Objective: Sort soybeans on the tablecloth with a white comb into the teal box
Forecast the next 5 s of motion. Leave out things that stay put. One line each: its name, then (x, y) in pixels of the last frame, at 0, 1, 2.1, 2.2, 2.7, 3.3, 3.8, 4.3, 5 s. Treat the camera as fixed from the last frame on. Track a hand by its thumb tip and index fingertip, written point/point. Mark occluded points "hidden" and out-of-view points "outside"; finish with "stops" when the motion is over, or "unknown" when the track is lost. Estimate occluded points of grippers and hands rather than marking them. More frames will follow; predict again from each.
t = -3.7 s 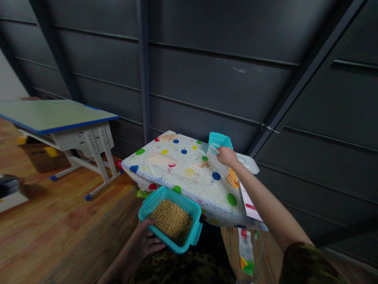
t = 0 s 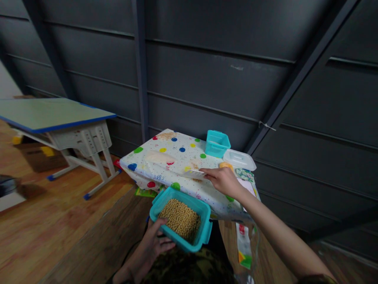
teal box of soybeans: (180, 219) (184, 219) (187, 218) (187, 218) (189, 217) (189, 219) (190, 219) (184, 221) (179, 222)
white slotted comb: (197, 174) (199, 174) (196, 180) (195, 181) (187, 182) (200, 186) (190, 184) (211, 163) (196, 160)
left hand: (167, 218)/(164, 217) (170, 217)/(166, 216) (174, 217)/(169, 217) (174, 217)/(170, 217) (175, 216)/(171, 216) (176, 217)/(172, 218) (177, 217)/(173, 218) (169, 219)/(166, 218) (164, 218)/(163, 218)
right hand: (206, 176)/(198, 170) (207, 174)/(203, 174) (205, 178)/(202, 180) (204, 180)/(200, 182) (196, 181)/(191, 179) (207, 185)/(202, 180) (197, 184)/(193, 178) (215, 155)/(214, 154) (202, 159)/(199, 154)

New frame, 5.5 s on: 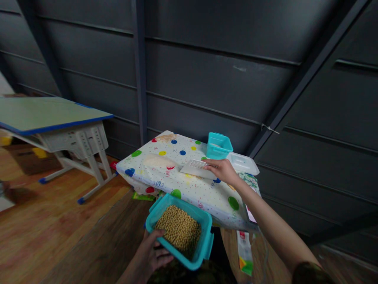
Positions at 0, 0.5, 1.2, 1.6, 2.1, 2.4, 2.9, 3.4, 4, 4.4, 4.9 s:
white slotted comb: (197, 169) (198, 170) (200, 174) (200, 176) (210, 174) (225, 187) (226, 188) (219, 194) (219, 198) (223, 198) (223, 196)
right hand: (205, 166)/(200, 161) (204, 166)/(199, 162) (205, 169)/(200, 165) (206, 171)/(201, 167) (217, 171)/(211, 166) (231, 183)/(230, 177) (232, 193)/(235, 191) (230, 203)/(227, 206) (230, 209)/(228, 210) (233, 207)/(232, 213) (233, 203)/(232, 209)

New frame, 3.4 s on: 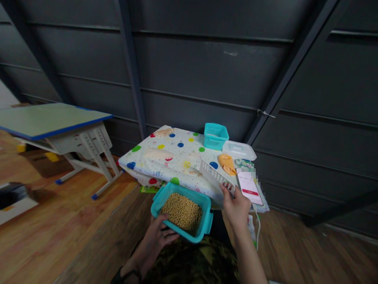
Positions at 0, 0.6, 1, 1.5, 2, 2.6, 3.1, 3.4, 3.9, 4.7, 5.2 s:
white slotted comb: (214, 179) (214, 182) (218, 181) (218, 180) (211, 181) (213, 173) (209, 172) (207, 172) (207, 172) (205, 169) (201, 170)
right hand: (224, 185)/(223, 189) (224, 191)/(223, 193) (226, 188)/(226, 195) (227, 185)/(227, 191) (221, 185)/(223, 193) (221, 176)/(220, 179) (217, 175)/(217, 177) (215, 175)/(215, 178) (215, 176)/(216, 178) (212, 172)/(212, 174) (209, 173)/(209, 174)

